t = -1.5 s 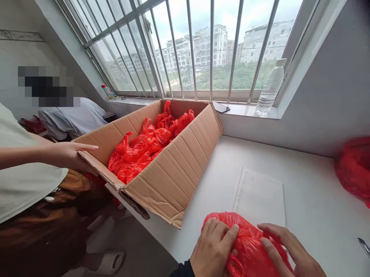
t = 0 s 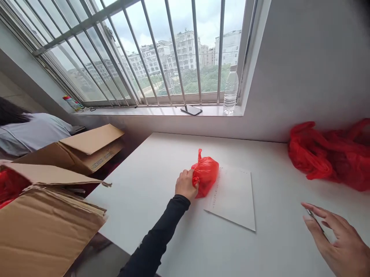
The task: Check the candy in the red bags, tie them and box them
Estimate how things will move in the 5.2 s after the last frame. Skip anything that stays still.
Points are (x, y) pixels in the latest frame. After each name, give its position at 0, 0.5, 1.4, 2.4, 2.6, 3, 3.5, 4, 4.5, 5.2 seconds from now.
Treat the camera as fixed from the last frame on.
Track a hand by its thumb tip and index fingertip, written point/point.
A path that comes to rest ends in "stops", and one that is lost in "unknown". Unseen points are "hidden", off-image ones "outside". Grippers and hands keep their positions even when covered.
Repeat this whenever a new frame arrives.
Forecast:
red plastic candy bag: (205, 175) (209, 159) (203, 157) stops
clear pen with black grip: (317, 222) (317, 222) (276, 234) (254, 173) (251, 177) (257, 181) stops
pen cap with black clip: (309, 212) (309, 212) (245, 221) (215, 183) (215, 186) stops
left hand: (198, 178)/(194, 173) (206, 163)/(200, 155) (255, 228)/(254, 230) (216, 181)/(216, 183) stops

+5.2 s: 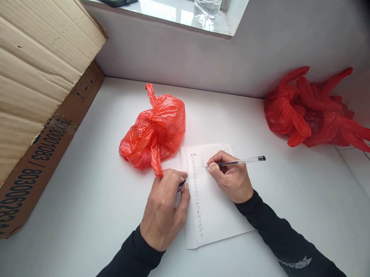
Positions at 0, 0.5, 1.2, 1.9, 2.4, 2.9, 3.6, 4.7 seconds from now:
red plastic candy bag: (154, 132) (154, 132) (154, 132) (154, 132) (154, 132) (154, 132) (154, 132) (176, 227)
clear pen with black grip: (236, 162) (244, 160) (234, 164) (226, 178) (244, 156) (261, 145) (270, 155) (265, 165)
pen cap with black clip: (181, 185) (174, 181) (190, 182) (195, 198) (225, 173) (246, 170) (268, 165) (264, 178)
white notepad: (214, 195) (214, 195) (214, 195) (214, 195) (220, 202) (215, 196) stops
left hand: (184, 186)/(183, 195) (175, 188)/(183, 183) (187, 186)/(193, 178) (193, 205)/(201, 202) (127, 240)/(124, 247) unknown
right hand: (212, 167)/(209, 169) (225, 158)/(218, 160) (215, 170)/(212, 172) (213, 184)/(189, 186) (243, 149)/(231, 158) (258, 153)/(253, 144) (270, 163)/(268, 151) (207, 244)/(201, 232)

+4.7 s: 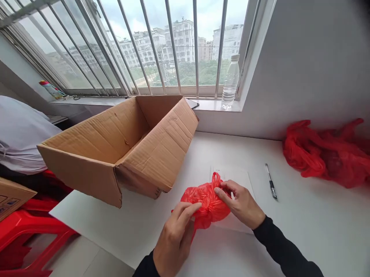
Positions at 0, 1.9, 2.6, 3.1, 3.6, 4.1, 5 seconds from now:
red plastic candy bag: (205, 204) (126, 140) (143, 125) stops
red plastic candy bag: (304, 152) (304, 152) (304, 152) (302, 142) (304, 168) (270, 261) (262, 256)
left hand: (190, 220)/(203, 209) (125, 129)/(119, 132) (121, 101)/(117, 98) unknown

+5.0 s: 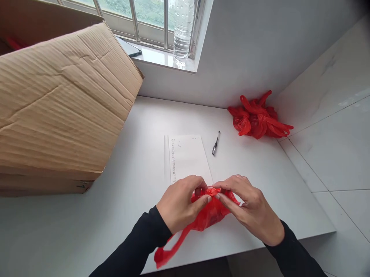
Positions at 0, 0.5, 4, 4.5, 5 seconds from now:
red plastic candy bag: (209, 209) (211, 200) (220, 222) (226, 224) (236, 226)
left hand: (211, 195)/(206, 198) (201, 195)/(200, 192) unknown
right hand: (223, 193)/(214, 191) (221, 198)/(217, 190) (276, 204)/(265, 204) unknown

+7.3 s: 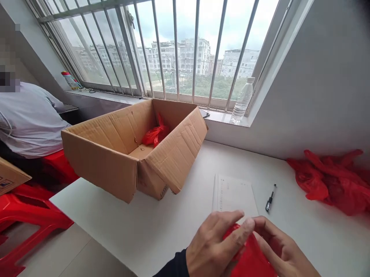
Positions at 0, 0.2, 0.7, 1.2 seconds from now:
red plastic candy bag: (247, 255) (244, 269) (235, 254) (235, 258)
left hand: (248, 253)/(255, 225) (212, 251)/(224, 224) (230, 276)/(239, 245) outside/(237, 249)
right hand: (254, 235)/(247, 242) (270, 236)/(267, 241) (243, 265)/(238, 257) (237, 270)/(229, 253)

